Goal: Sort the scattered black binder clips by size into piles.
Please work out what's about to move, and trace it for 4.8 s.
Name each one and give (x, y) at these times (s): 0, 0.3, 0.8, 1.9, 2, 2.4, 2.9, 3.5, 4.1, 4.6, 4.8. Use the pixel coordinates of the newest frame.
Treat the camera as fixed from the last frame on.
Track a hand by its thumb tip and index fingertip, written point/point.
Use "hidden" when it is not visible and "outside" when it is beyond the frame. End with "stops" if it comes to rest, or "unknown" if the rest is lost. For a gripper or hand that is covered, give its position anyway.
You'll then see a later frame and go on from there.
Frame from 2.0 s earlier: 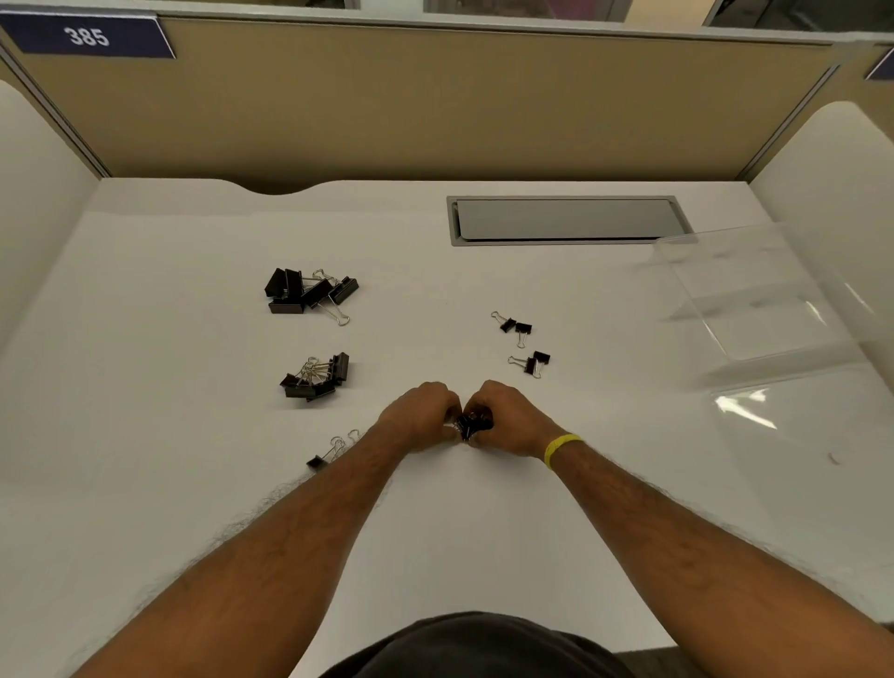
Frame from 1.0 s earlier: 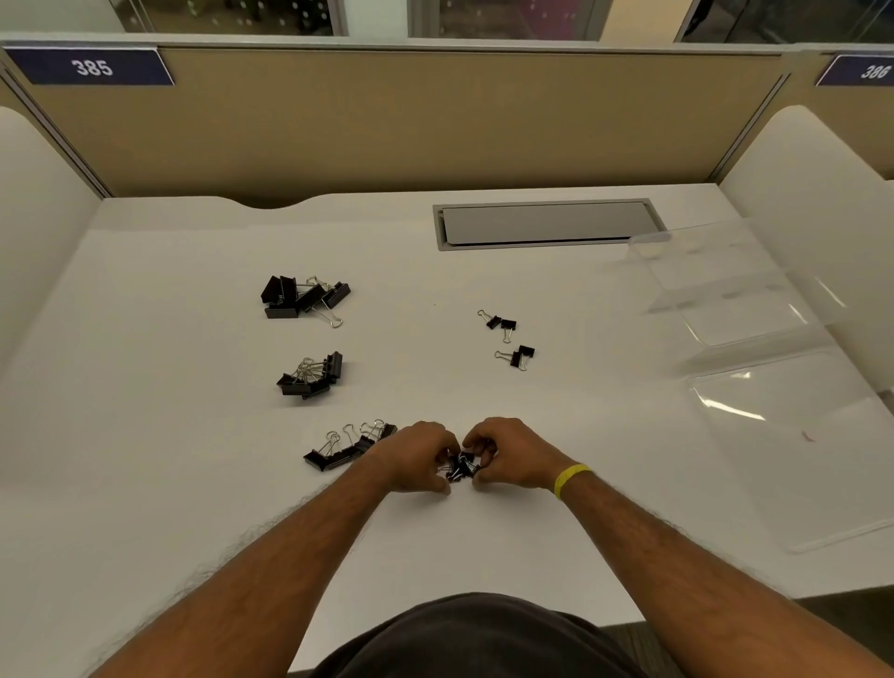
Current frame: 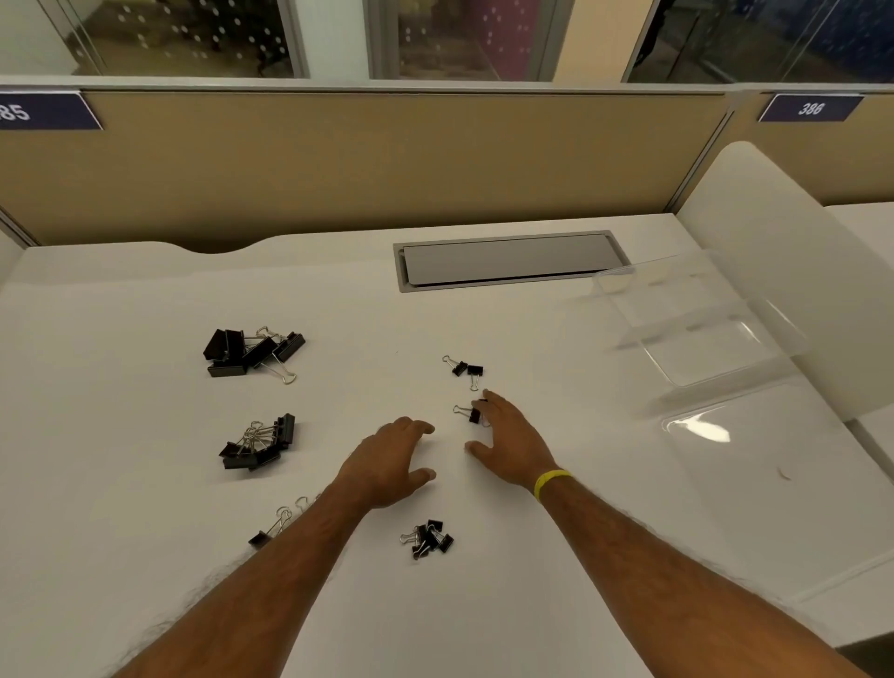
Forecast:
bunch of small black binder clips: (471, 387) (471, 387) (461, 397) (438, 432) (443, 440) (486, 475) (527, 505) (524, 509) hidden hidden hidden
left hand: (436, 468)/(430, 424) (442, 455)/(435, 409) (453, 450)/(432, 364) (435, 454)/(438, 427) (438, 463)/(441, 435) (478, 503)/(484, 466) (523, 531)/(522, 498) (472, 479)/(447, 424) (359, 476)/(324, 420) (270, 430)/(241, 390) (252, 402)/(220, 366)
right hand: (469, 441)/(476, 399) (464, 420)/(482, 368) (467, 417)/(471, 366) (440, 455)/(436, 421) (444, 462)/(441, 429) (481, 491)/(481, 459) (522, 521)/(521, 486) (517, 471)/(520, 451) (379, 482)/(386, 424) (318, 440)/(325, 389) (303, 408)/(310, 360)

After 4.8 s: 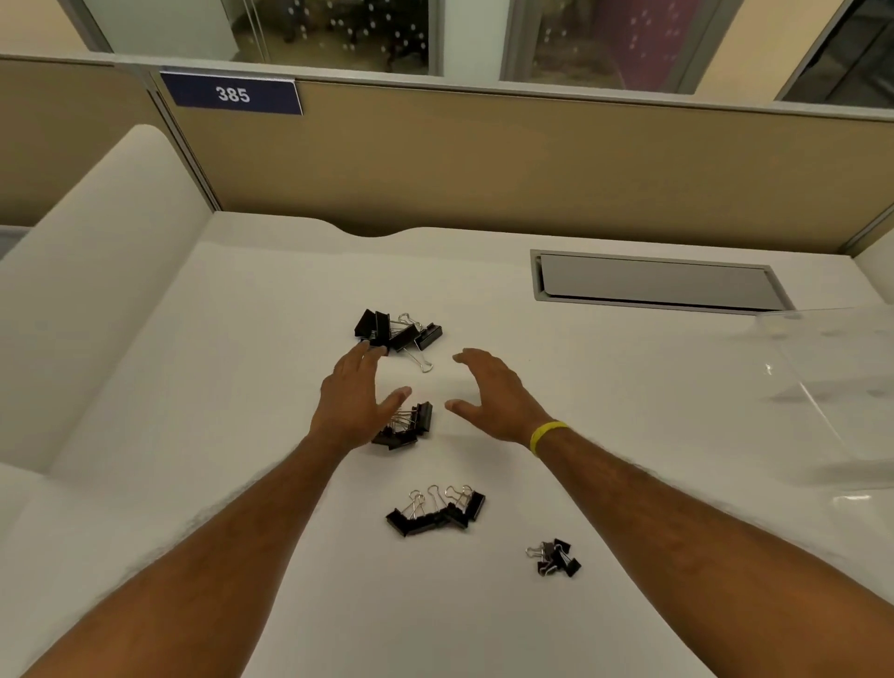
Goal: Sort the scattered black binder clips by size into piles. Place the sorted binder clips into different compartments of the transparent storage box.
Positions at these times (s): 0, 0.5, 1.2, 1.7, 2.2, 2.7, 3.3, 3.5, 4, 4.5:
bunch of extra-large black binder clips: (412, 335) (412, 335) (423, 338) (447, 336) (414, 342) (394, 347) (391, 356) (438, 368) (576, 403) (813, 420)
left hand: (405, 387)/(379, 346) (372, 367)/(367, 329) (371, 362)/(368, 338) (409, 342)/(402, 322) (404, 324)/(419, 327) (387, 334)/(393, 336) (384, 336)/(402, 344) (407, 340)/(450, 349) (545, 362)/(596, 372) (793, 398)/(828, 417)
right hand: (450, 402)/(459, 356) (407, 359)/(418, 319) (427, 350)/(425, 334) (432, 344)/(436, 331) (403, 346)/(399, 328) (409, 323)/(414, 306) (450, 318)/(437, 318) (464, 336)/(449, 335) (597, 388)/(580, 373) (784, 402)/(775, 400)

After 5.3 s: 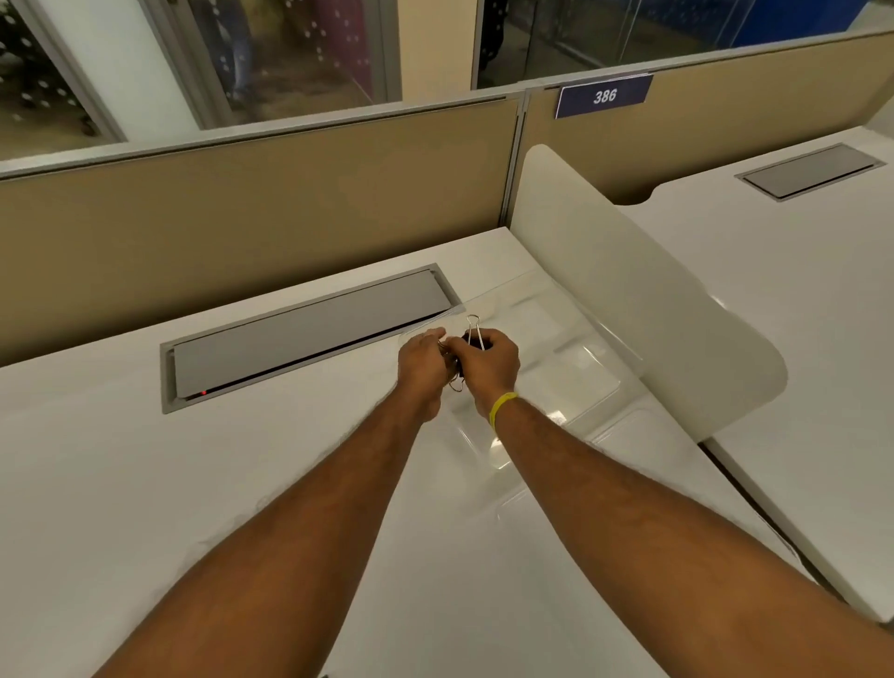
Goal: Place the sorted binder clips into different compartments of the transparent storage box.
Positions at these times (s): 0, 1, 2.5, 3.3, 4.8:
bunch of extra-large black binder clips: (472, 344) (437, 356) (450, 367) stops
left hand: (434, 340)/(444, 333) (391, 365)/(398, 340) (363, 408)/(335, 381) outside outside
right hand: (445, 341)/(460, 340) (424, 365)/(433, 342) (385, 406)/(389, 365) outside/(101, 565) outside

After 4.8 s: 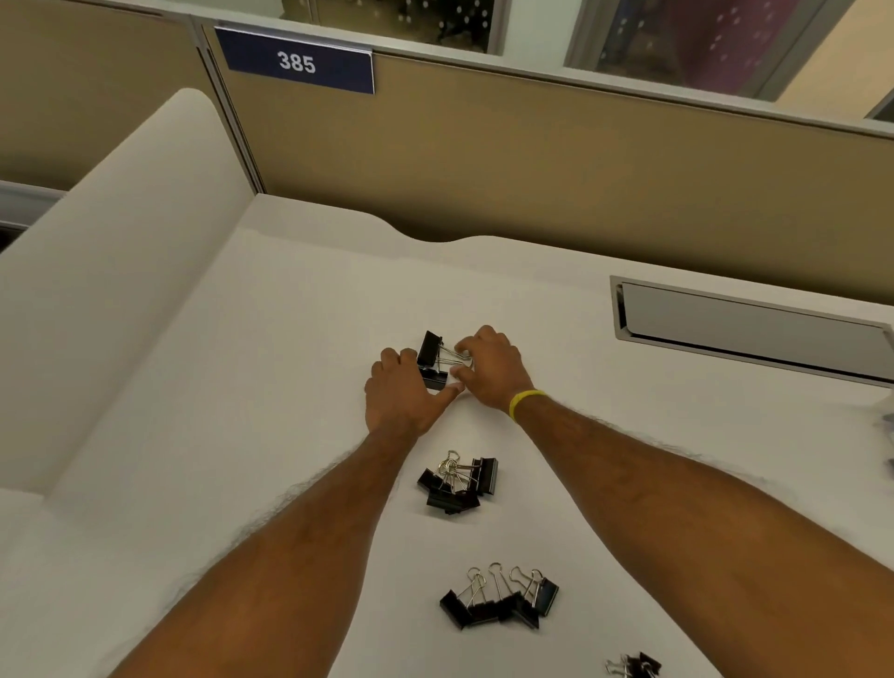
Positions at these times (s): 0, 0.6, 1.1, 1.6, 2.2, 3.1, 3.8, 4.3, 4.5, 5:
pair of extra-large black binder clips: (433, 361) (450, 345) (539, 410) (660, 470) (882, 487) outside outside stops
left hand: (459, 382)/(410, 358) (432, 353)/(430, 367) (524, 404)/(547, 412) (674, 466)/(698, 477) outside outside outside outside/(857, 468) (863, 599)/(799, 489) (674, 675)/(620, 543)
right hand: (455, 366)/(460, 352) (492, 340)/(491, 345) (572, 365)/(555, 377) (702, 432)/(690, 419) outside/(868, 481) outside outside outside (872, 588)/outside (699, 650)/(728, 577)

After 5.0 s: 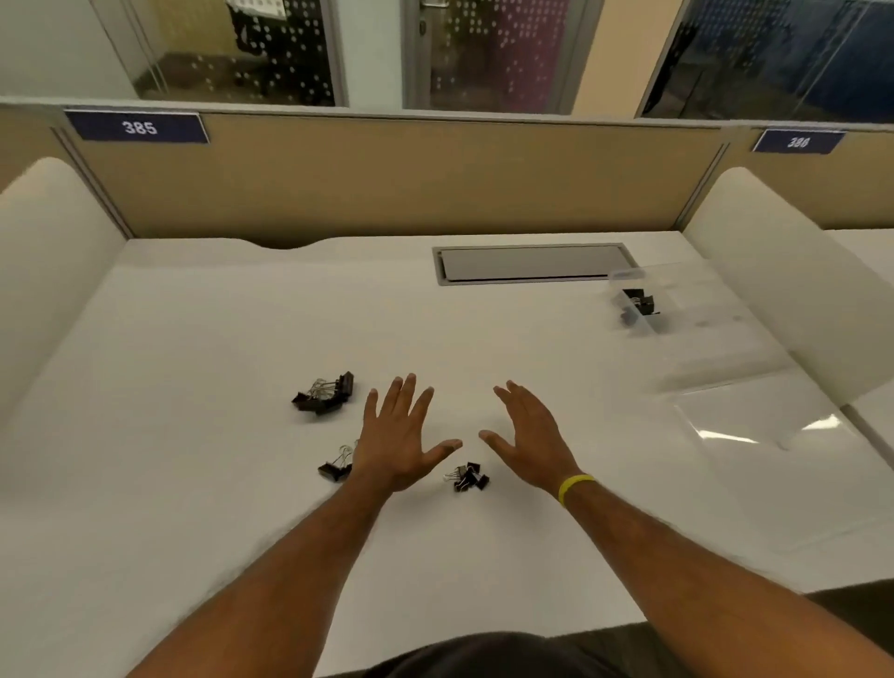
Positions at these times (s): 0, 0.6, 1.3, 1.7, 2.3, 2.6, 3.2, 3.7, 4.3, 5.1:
bunch of large black binder clips: (324, 394) (324, 394) (333, 396) (333, 397) (334, 390) (331, 393) (356, 383) (412, 365) (561, 369) (677, 312)
left hand: (454, 439)/(423, 386) (338, 437)/(309, 400) (339, 410)/(304, 375) (338, 407)/(316, 377) (323, 398)/(303, 377) (315, 382)/(313, 378) (347, 371)/(351, 355) (398, 340)/(409, 332) (573, 351)/(577, 345) (696, 292)/(704, 302)
right hand: (479, 431)/(495, 387) (392, 425)/(393, 379) (343, 408)/(334, 369) (340, 404)/(331, 386) (334, 392)/(341, 380) (336, 384)/(334, 384) (361, 365)/(343, 366) (415, 344)/(400, 337) (573, 353)/(559, 348) (694, 302)/(688, 297)

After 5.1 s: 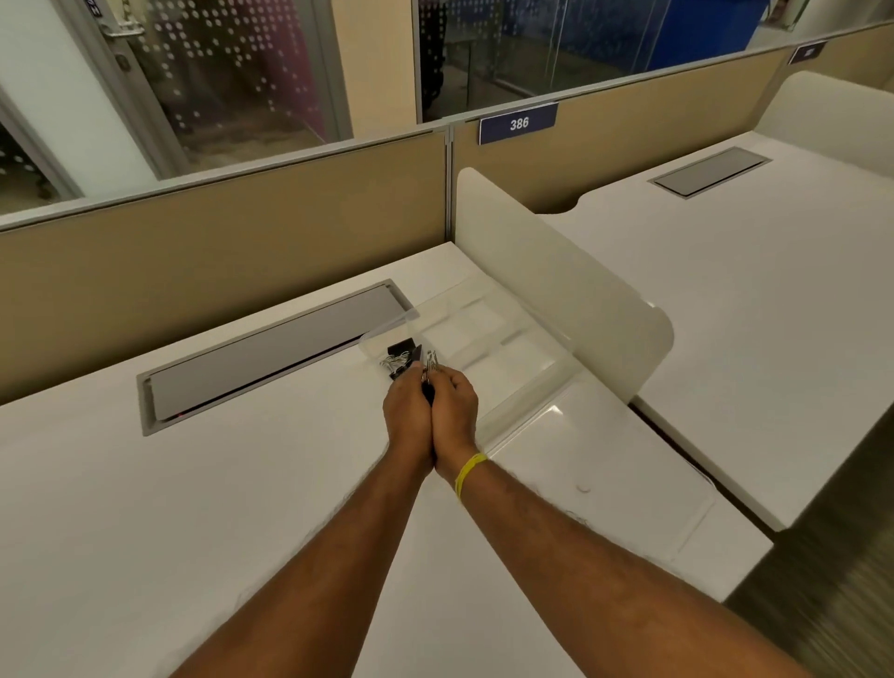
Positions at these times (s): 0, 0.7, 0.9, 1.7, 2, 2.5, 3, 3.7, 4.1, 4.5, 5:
bunch of large black binder clips: (427, 380) (449, 313) (448, 336) stops
left hand: (422, 367)/(440, 371) (439, 295)/(457, 307) (434, 293)/(452, 301) (420, 374)/(403, 352) (380, 439)/(354, 397) (236, 660)/(218, 566) outside outside outside outside outside
right hand: (428, 376)/(418, 374) (450, 302)/(440, 308) (459, 302)/(446, 302) (445, 363)/(446, 334) (411, 419)/(415, 372) (309, 576)/(313, 507) outside/(154, 638) outside outside outside outside

